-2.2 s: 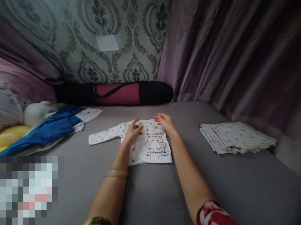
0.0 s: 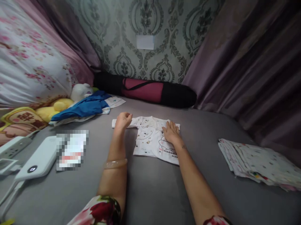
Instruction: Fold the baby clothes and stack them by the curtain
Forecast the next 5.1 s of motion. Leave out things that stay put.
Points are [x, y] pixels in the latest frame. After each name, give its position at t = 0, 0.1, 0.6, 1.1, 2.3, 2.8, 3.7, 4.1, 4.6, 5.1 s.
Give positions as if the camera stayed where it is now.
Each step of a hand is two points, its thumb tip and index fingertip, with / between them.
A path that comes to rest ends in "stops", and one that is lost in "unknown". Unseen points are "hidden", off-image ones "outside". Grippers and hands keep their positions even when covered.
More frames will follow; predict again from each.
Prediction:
left hand: [132, 115]/[132, 117] [130, 116]/[130, 118] [116, 121]/[113, 121] [115, 119]/[114, 120] [134, 105]/[132, 108] [154, 109]/[153, 113] [144, 127]/[148, 120] [145, 124]/[148, 119] [155, 125]/[152, 120] [158, 126]/[153, 120]
right hand: [163, 127]/[167, 122] [157, 127]/[160, 121] [149, 128]/[153, 122] [139, 122]/[139, 119] [133, 126]/[138, 119] [163, 120]/[161, 120] [168, 126]/[166, 121] [172, 127]/[170, 122] [156, 130]/[157, 122] [161, 127]/[163, 122]

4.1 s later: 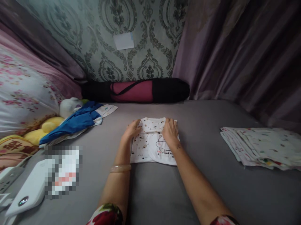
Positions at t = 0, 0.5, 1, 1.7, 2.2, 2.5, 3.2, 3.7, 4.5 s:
left hand: [139, 127]/[142, 121] [150, 126]/[148, 121] [153, 127]/[148, 121] [149, 125]/[144, 121] [126, 117]/[121, 113] [125, 118]/[122, 115] [124, 119]/[121, 116] [132, 121]/[133, 117] [151, 126]/[149, 123]
right hand: [168, 125]/[165, 120] [152, 131]/[152, 123] [156, 127]/[159, 121] [165, 125]/[170, 120] [160, 127]/[161, 121] [151, 125]/[153, 119] [134, 127]/[137, 120] [140, 121]/[143, 116] [156, 123]/[160, 118]

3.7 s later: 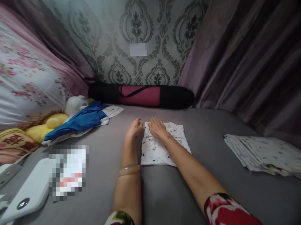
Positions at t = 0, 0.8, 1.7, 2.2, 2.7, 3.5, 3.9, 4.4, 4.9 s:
white patterned baby shirt: [165, 144] [165, 144] [165, 144] [165, 144] [165, 143] [165, 143] [168, 143] [173, 162] [169, 148]
left hand: [142, 123]/[141, 119] [159, 130]/[156, 126] [158, 127]/[153, 123] [144, 149]/[141, 149] [151, 159]/[143, 161] [145, 159]/[150, 155] [144, 160]/[156, 158] [149, 182]/[151, 177] [149, 141]/[150, 137]
right hand: [148, 124]/[151, 119] [164, 127]/[166, 122] [167, 145]/[165, 134] [174, 192]/[164, 174] [197, 172]/[195, 168] [191, 164]/[182, 159] [203, 164]/[188, 163] [212, 186]/[204, 181] [193, 141]/[191, 138]

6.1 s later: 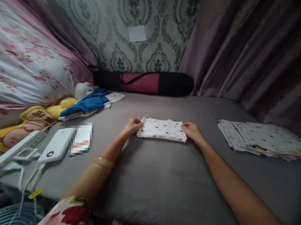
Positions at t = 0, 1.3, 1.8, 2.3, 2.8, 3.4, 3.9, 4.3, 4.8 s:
left hand: [144, 123]/[143, 123] [137, 126]/[139, 124] [156, 128]/[155, 122] [153, 127]/[154, 122] [153, 124]/[155, 120] [159, 128]/[159, 122] [157, 127]/[155, 120] [153, 127]/[150, 120] [148, 127]/[148, 121]
right hand: [182, 126]/[181, 126] [154, 132]/[154, 123] [159, 129]/[159, 122] [159, 129]/[158, 120] [154, 131]/[154, 122] [164, 127]/[164, 119] [171, 124]/[173, 118] [172, 126]/[176, 121] [169, 129]/[169, 122]

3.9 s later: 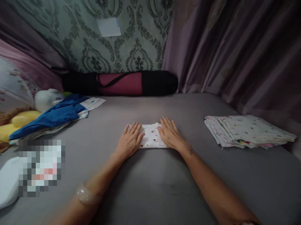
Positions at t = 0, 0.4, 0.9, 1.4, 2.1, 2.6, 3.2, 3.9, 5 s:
white patterned baby shirt: [150, 136] [150, 136] [150, 136] [150, 136] [150, 136] [150, 136] [150, 136] [148, 135] [152, 119]
left hand: [143, 134]/[141, 125] [140, 133]/[136, 125] [133, 134]/[133, 126] [109, 120]/[117, 118] [110, 120]/[117, 119] [133, 127]/[136, 123] [143, 137]/[140, 127] [133, 127]/[133, 125] [126, 120]/[131, 119]
right hand: [158, 128]/[160, 120] [160, 130]/[164, 122] [156, 133]/[156, 125] [138, 138]/[136, 129] [120, 138]/[123, 127] [140, 137]/[141, 126] [153, 135]/[156, 125] [168, 125]/[165, 124] [175, 121]/[167, 120]

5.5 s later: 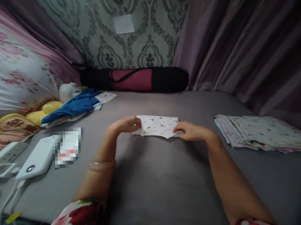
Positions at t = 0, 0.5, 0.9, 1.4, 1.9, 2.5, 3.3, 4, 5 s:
left hand: [136, 127]/[141, 129] [157, 125]/[157, 119] [158, 125]/[155, 117] [152, 123]/[148, 116] [143, 116]/[144, 113] [128, 108]/[134, 111] [130, 109]/[135, 111] [150, 118]/[152, 117] [146, 121]/[145, 116]
right hand: [183, 134]/[173, 133] [159, 128]/[157, 120] [159, 128]/[157, 119] [166, 125]/[169, 118] [167, 122]/[170, 116] [150, 123]/[148, 118] [132, 118]/[137, 112] [154, 120]/[156, 113] [169, 120]/[170, 115]

